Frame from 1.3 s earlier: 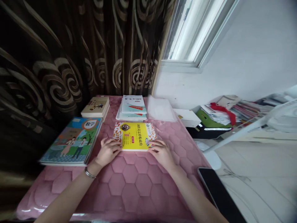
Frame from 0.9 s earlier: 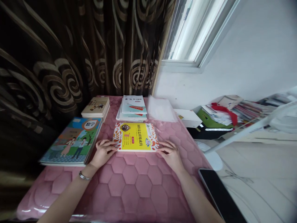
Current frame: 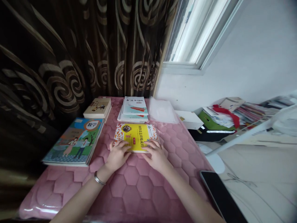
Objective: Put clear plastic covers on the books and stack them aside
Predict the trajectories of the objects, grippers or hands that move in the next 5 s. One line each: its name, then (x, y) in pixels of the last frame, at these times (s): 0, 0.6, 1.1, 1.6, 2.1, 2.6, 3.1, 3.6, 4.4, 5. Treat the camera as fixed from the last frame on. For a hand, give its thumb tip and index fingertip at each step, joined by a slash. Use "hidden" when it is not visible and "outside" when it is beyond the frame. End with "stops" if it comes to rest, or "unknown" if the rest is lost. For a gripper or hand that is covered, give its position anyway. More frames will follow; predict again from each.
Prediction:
yellow book with orange patterned borders: (136, 137) (137, 137) (136, 137) (137, 137) (137, 138) (139, 149) (137, 142) stops
left hand: (128, 152)/(131, 149) (122, 150)/(123, 153) (113, 150)/(119, 150) (120, 153)/(124, 151) (135, 150)/(139, 147) (126, 156)/(131, 153) (122, 138)/(127, 138) (115, 149)/(120, 144) (127, 162)/(132, 161) (129, 163)/(130, 164)
right hand: (144, 153)/(142, 150) (150, 150)/(151, 154) (160, 150)/(159, 154) (161, 142)/(157, 139) (139, 127)/(142, 127) unknown

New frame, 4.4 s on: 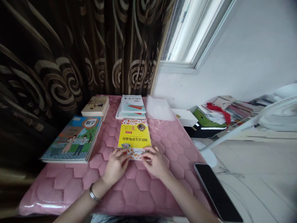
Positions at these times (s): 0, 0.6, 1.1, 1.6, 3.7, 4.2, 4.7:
left hand: (126, 157)/(130, 156) (128, 158)/(129, 159) (118, 158)/(122, 159) (131, 159)/(134, 159) (123, 131)/(122, 129) (127, 122)/(126, 119) (125, 131)/(126, 133)
right hand: (143, 156)/(141, 156) (140, 159)/(139, 161) (152, 159)/(151, 161) (135, 159)/(134, 160) unknown

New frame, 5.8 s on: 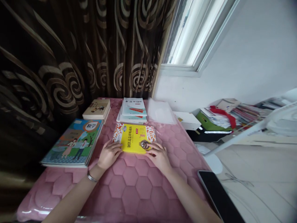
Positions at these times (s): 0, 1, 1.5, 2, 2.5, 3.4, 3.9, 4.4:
yellow book with orange patterned borders: (134, 138) (134, 138) (134, 138) (135, 138) (134, 139) (135, 150) (135, 149) (137, 141)
left hand: (121, 151)/(123, 152) (127, 152)/(130, 151) (121, 150)/(126, 152) (108, 151)/(121, 150) (118, 154)/(126, 152) (120, 152)/(123, 156) unknown
right hand: (146, 153)/(146, 154) (141, 155)/(140, 153) (141, 152)/(140, 153) (156, 153)/(153, 154) (158, 151)/(151, 146) (145, 140)/(148, 143) (150, 149)/(151, 156) unknown

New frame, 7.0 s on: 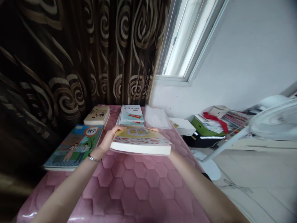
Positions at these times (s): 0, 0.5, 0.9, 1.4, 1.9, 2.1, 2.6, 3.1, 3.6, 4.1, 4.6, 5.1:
yellow book with orange patterned borders: (140, 138) (135, 139) (132, 152) (132, 152) (132, 152) (134, 149) (137, 146) (129, 151) (81, 142) (80, 145) stops
left hand: (125, 139)/(123, 131) (123, 136)/(121, 136) (123, 147)/(124, 139) (124, 145)/(123, 138) (125, 148)/(122, 147) (131, 150)/(126, 144) (132, 146)/(129, 138) (118, 146)/(116, 147) (74, 138)/(72, 141) (65, 143)/(66, 145) (63, 144)/(67, 143) (63, 147)/(67, 143)

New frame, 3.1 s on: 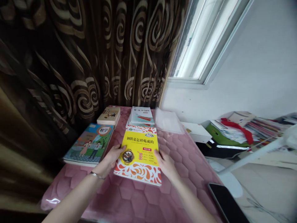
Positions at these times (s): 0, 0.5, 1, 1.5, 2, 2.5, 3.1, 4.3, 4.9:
yellow book with orange patterned borders: (140, 152) (94, 140) (93, 142) (92, 143) (93, 142) (93, 143) (89, 141) stops
left hand: (129, 147)/(127, 147) (89, 135)/(87, 138) (80, 139)/(81, 141) (79, 140)/(82, 139) (79, 142)/(82, 139) (77, 142)/(80, 137) (125, 162)/(128, 153) (136, 151)/(137, 145) (135, 151)/(136, 146)
right hand: (154, 149)/(152, 154) (110, 137)/(109, 140) (104, 140)/(105, 140) (103, 141)/(107, 140) (104, 141)/(106, 140) (103, 148)/(105, 141) (151, 161)/(148, 154) (173, 133)/(168, 131) (180, 131)/(184, 132)

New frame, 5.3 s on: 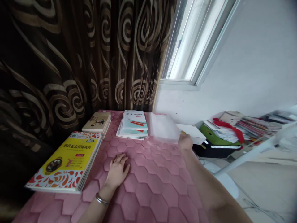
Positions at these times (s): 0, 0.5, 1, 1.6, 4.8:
clear plastic book cover: (165, 128) (165, 134) (129, 198) (142, 190) (145, 183)
white and teal calligraphy workbook: (135, 120) (135, 120) (135, 120) (135, 120) (169, 181)
left hand: (127, 165)/(128, 158) (122, 156)/(126, 156) (108, 168)/(108, 159) (127, 182)/(129, 168) (141, 187)/(142, 171)
right hand: (182, 134)/(182, 134) (159, 141)/(158, 141) (116, 216)/(114, 196) (152, 202)/(151, 184) (197, 206)/(193, 206)

